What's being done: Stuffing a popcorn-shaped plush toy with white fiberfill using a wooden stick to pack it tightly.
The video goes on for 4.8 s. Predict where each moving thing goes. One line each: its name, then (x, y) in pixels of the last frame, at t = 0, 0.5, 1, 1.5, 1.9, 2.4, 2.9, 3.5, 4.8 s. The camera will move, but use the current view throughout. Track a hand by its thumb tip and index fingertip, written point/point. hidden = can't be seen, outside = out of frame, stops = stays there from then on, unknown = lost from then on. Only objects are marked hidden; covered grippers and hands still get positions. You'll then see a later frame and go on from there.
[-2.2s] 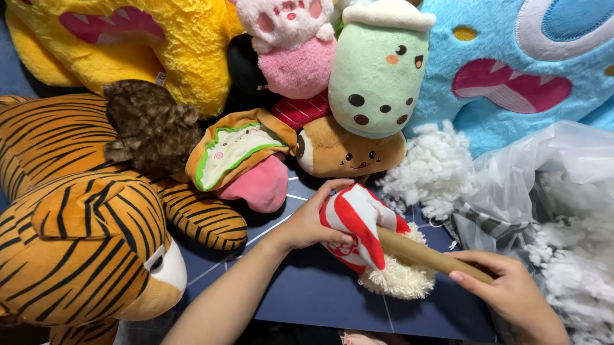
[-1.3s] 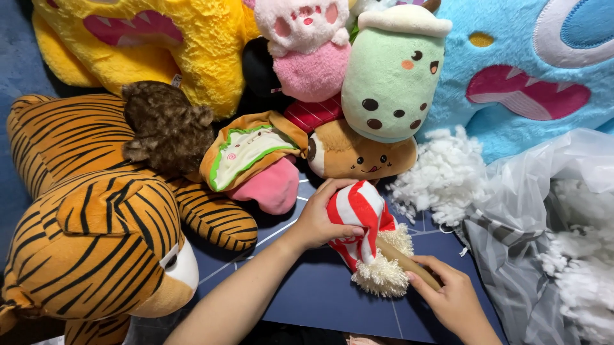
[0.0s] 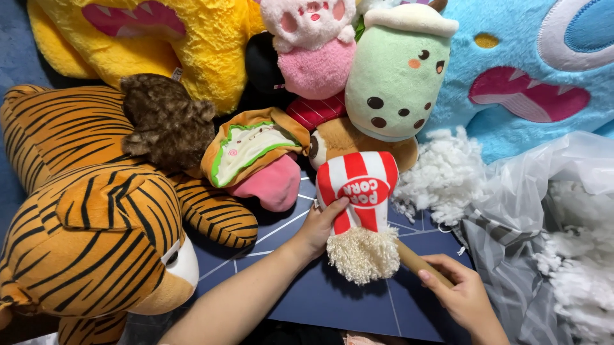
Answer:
red and white striped popcorn plush toy: (360, 213) (356, 219) (362, 221) (379, 233) (374, 224) (362, 216) (366, 214) (384, 218) (379, 229)
thick wooden stick: (411, 260) (397, 269) (407, 264) (433, 265) (437, 265) (421, 265) (411, 266) (442, 253) (433, 256)
left hand: (345, 200)/(345, 187) (350, 211)/(354, 201) (355, 212)/(354, 194) (369, 217)/(354, 179) (354, 203)/(347, 179) (344, 197)/(336, 169) (361, 214)/(341, 175) (345, 218)/(367, 188) (365, 242)/(367, 182)
right hand: (420, 273)/(416, 264) (384, 268)/(381, 257) (394, 262)/(389, 255) (434, 278)/(435, 260) (441, 278)/(445, 259) (428, 278)/(429, 262) (408, 267)/(401, 256) (440, 263)/(441, 247) (445, 262)/(442, 253)

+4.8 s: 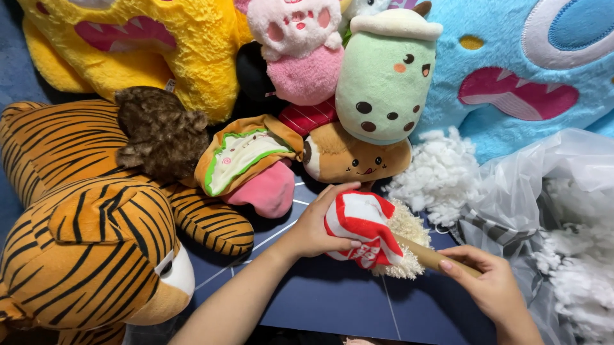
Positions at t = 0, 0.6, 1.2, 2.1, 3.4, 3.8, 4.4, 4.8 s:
red and white striped popcorn plush toy: (371, 233) (358, 222) (354, 225) (353, 234) (363, 233) (349, 219) (358, 227) (357, 223)
thick wooden stick: (430, 258) (430, 244) (393, 237) (401, 243) (412, 260) (399, 255) (421, 261) (429, 257)
left hand: (358, 246)/(359, 186) (350, 229)/(342, 182) (347, 228)/(340, 184) (341, 220)/(343, 197) (346, 233)/(348, 186) (338, 214)/(333, 182) (345, 228)/(345, 181) (340, 223)/(341, 176)
right hand: (442, 264)/(439, 255) (454, 262)/(462, 250) (413, 246)/(405, 247) (414, 262)/(424, 243) (432, 268)/(426, 260) (408, 269)/(415, 254) (442, 275)/(445, 259) (455, 273)/(458, 258)

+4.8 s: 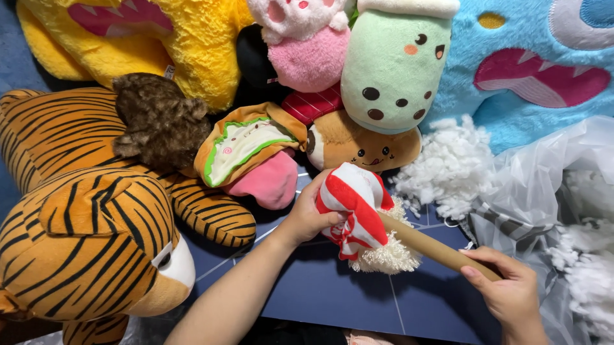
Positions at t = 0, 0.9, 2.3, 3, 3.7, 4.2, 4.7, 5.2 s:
red and white striped popcorn plush toy: (362, 217) (368, 221) (363, 217) (352, 217) (383, 226) (389, 215) (389, 218) (372, 213)
thick wooden stick: (436, 251) (438, 254) (432, 254) (387, 264) (448, 255) (470, 250) (475, 246) (434, 253)
left hand: (344, 217)/(346, 167) (350, 220)/(350, 174) (347, 200)/(341, 164) (348, 203)/(334, 175) (359, 228)/(359, 169) (360, 233)/(361, 188) (357, 235)/(366, 189) (351, 210)/(353, 173)
right hand: (464, 269)/(467, 253) (467, 268)/(468, 255) (441, 266)/(443, 257) (392, 267)/(385, 260) (484, 254)/(482, 250) (511, 259)/(509, 261) (524, 249)/(511, 253) (447, 275)/(441, 252)

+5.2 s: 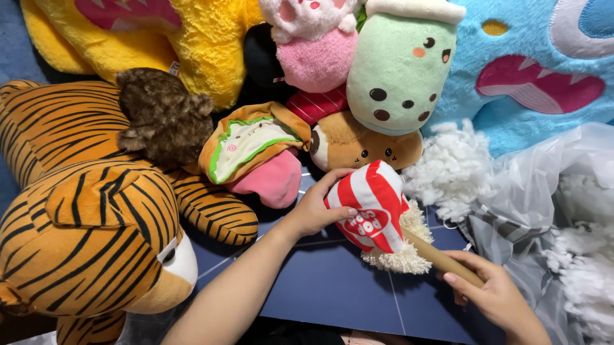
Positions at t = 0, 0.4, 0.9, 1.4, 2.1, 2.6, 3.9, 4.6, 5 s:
red and white striped popcorn plush toy: (376, 215) (378, 222) (374, 223) (365, 219) (360, 219) (361, 217) (363, 220) (365, 221) (365, 210)
thick wooden stick: (434, 256) (443, 260) (433, 257) (415, 261) (391, 263) (400, 266) (393, 263) (408, 260) (409, 261)
left hand: (356, 211)/(357, 175) (358, 213)/(358, 176) (359, 216)/(359, 180) (334, 183)/(346, 178) (344, 192)/(333, 178) (350, 196)/(336, 177) (352, 214)/(365, 212) (340, 201)/(346, 178) (345, 201)/(338, 170)
right hand: (447, 277)/(440, 255) (463, 278)/(456, 261) (447, 273)/(442, 256) (411, 271)/(416, 252) (391, 278)/(394, 253) (399, 271)/(391, 246) (391, 273)/(393, 254) (417, 273)/(415, 255) (415, 273)/(415, 260)

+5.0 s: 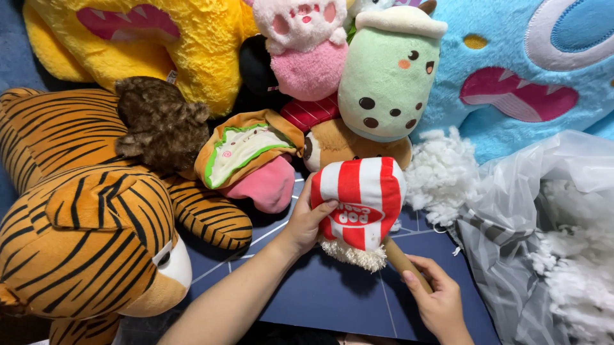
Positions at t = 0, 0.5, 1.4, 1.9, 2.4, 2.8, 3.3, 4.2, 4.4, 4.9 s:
red and white striped popcorn plush toy: (357, 211) (351, 213) (388, 222) (367, 255) (368, 277) (361, 279) (371, 231) (354, 217) (354, 215) (358, 220)
thick wooden stick: (400, 262) (387, 262) (429, 278) (430, 273) (450, 289) (432, 284) (436, 246) (387, 214) (387, 220) (389, 230)
left hand: (337, 201)/(331, 172) (339, 208)/(353, 210) (355, 227)/(361, 184) (348, 224)/(354, 194) (351, 244)/(349, 226) (350, 261)/(361, 224) (352, 230)/(353, 188) (343, 214)/(333, 179) (340, 219)/(330, 176) (348, 220)/(344, 201)
right hand: (406, 273)/(406, 260) (382, 266)/(383, 250) (430, 268)/(420, 265) (439, 287)/(440, 268) (464, 308)/(461, 284) (443, 301)/(445, 279) (461, 271)/(471, 260) (426, 219)/(420, 228) (427, 221)/(423, 233) (426, 227)/(421, 238)

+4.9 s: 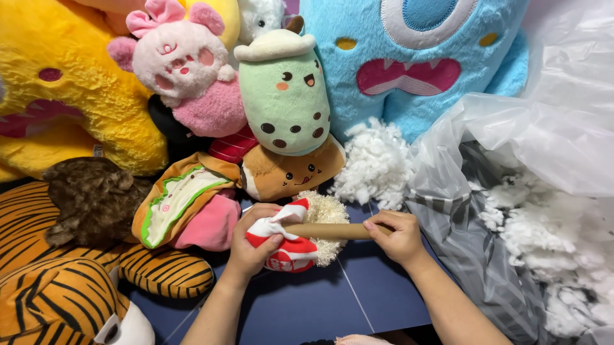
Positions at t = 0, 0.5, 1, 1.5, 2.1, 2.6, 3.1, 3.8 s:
thick wooden stick: (334, 231) (340, 228) (340, 229) (344, 228) (341, 229) (338, 246) (314, 256) (372, 244)
left hand: (283, 236)/(278, 218) (283, 227)/(278, 220) (279, 226)/(274, 212) (281, 226)/(273, 209) (278, 226)/(272, 211) (272, 226)/(271, 209) (276, 227)/(276, 223) (267, 220)/(258, 192)
right hand: (366, 219)/(366, 229) (369, 210)/(377, 198) (412, 201)/(436, 172) (397, 204)/(425, 175) (362, 256)/(360, 235) (366, 266)/(355, 240) (333, 279)/(326, 257) (399, 264)/(396, 243)

